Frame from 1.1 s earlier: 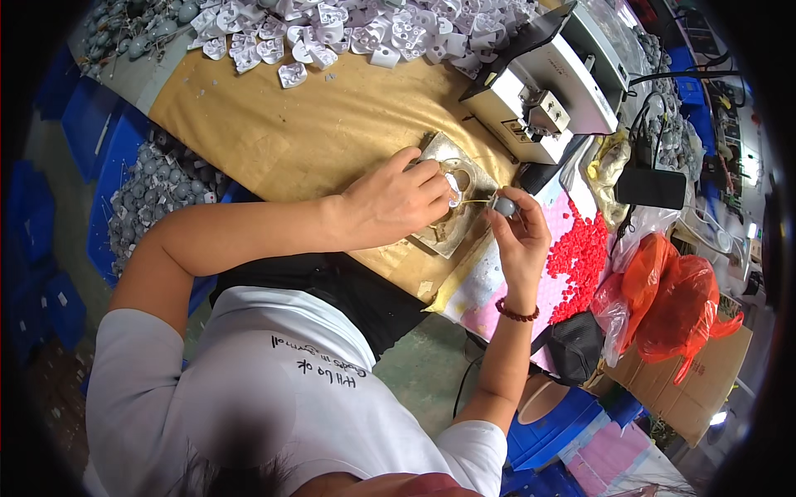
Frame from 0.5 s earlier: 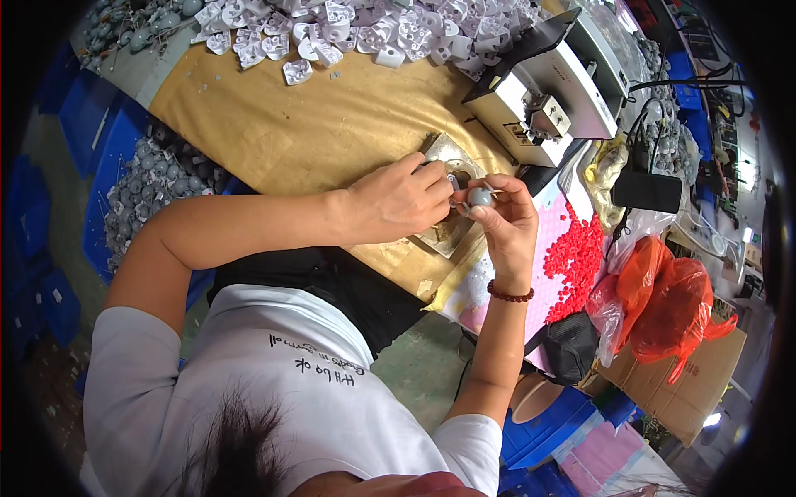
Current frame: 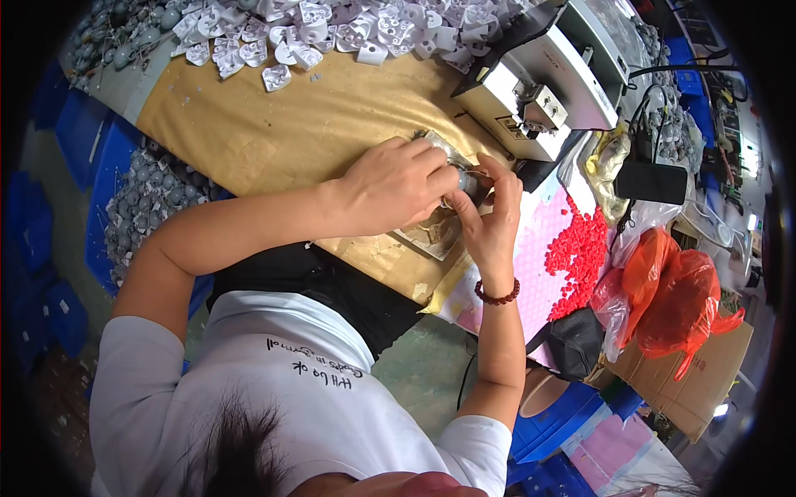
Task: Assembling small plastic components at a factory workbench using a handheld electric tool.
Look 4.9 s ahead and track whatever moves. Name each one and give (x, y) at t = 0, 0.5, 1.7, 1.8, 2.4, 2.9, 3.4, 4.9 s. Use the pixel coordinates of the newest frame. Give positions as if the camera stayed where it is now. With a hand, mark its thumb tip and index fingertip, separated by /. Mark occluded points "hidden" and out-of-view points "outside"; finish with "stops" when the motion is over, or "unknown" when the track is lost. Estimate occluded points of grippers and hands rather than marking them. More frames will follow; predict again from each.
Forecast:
black electric screwdriver: hidden hidden (604, 216) (604, 218) (588, 256) (598, 203) hidden hidden
white plastic housing: (276, 77) (276, 77) (276, 77) (276, 77) (276, 77) (276, 77) (276, 77) (288, 96)
left hand: (429, 201)/(442, 183) (437, 199)/(452, 185) (434, 195)/(453, 179) (434, 194)/(453, 178) (432, 193)/(455, 178) (432, 194)/(451, 172) (436, 203)/(457, 184) (291, 112)/(291, 93)
right hand: (447, 193)/(479, 161) (577, 136)/(588, 135) (554, 176)/(611, 135) (550, 176)/(610, 137) (496, 199)/(569, 176) (573, 173)/(600, 150) (486, 188)/(487, 182) (541, 216)/(544, 213)

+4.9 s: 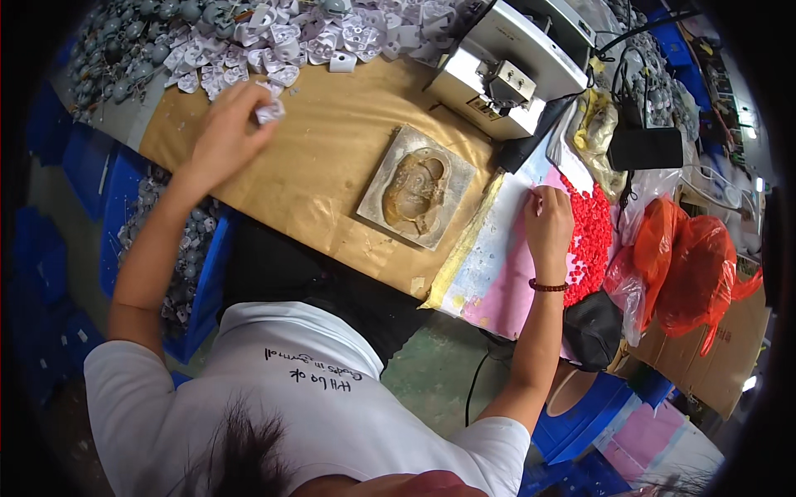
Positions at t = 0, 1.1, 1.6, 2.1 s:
white plastic housing: (269, 111) (388, 184) (174, 158) hidden
left hand: (275, 126)/(273, 108) (576, 460)/(633, 447) (155, 429)/(156, 418) (179, 152)/(204, 95)
right hand: (535, 198)/(537, 195) (433, 196)/(439, 170) (341, 13)/outside outside

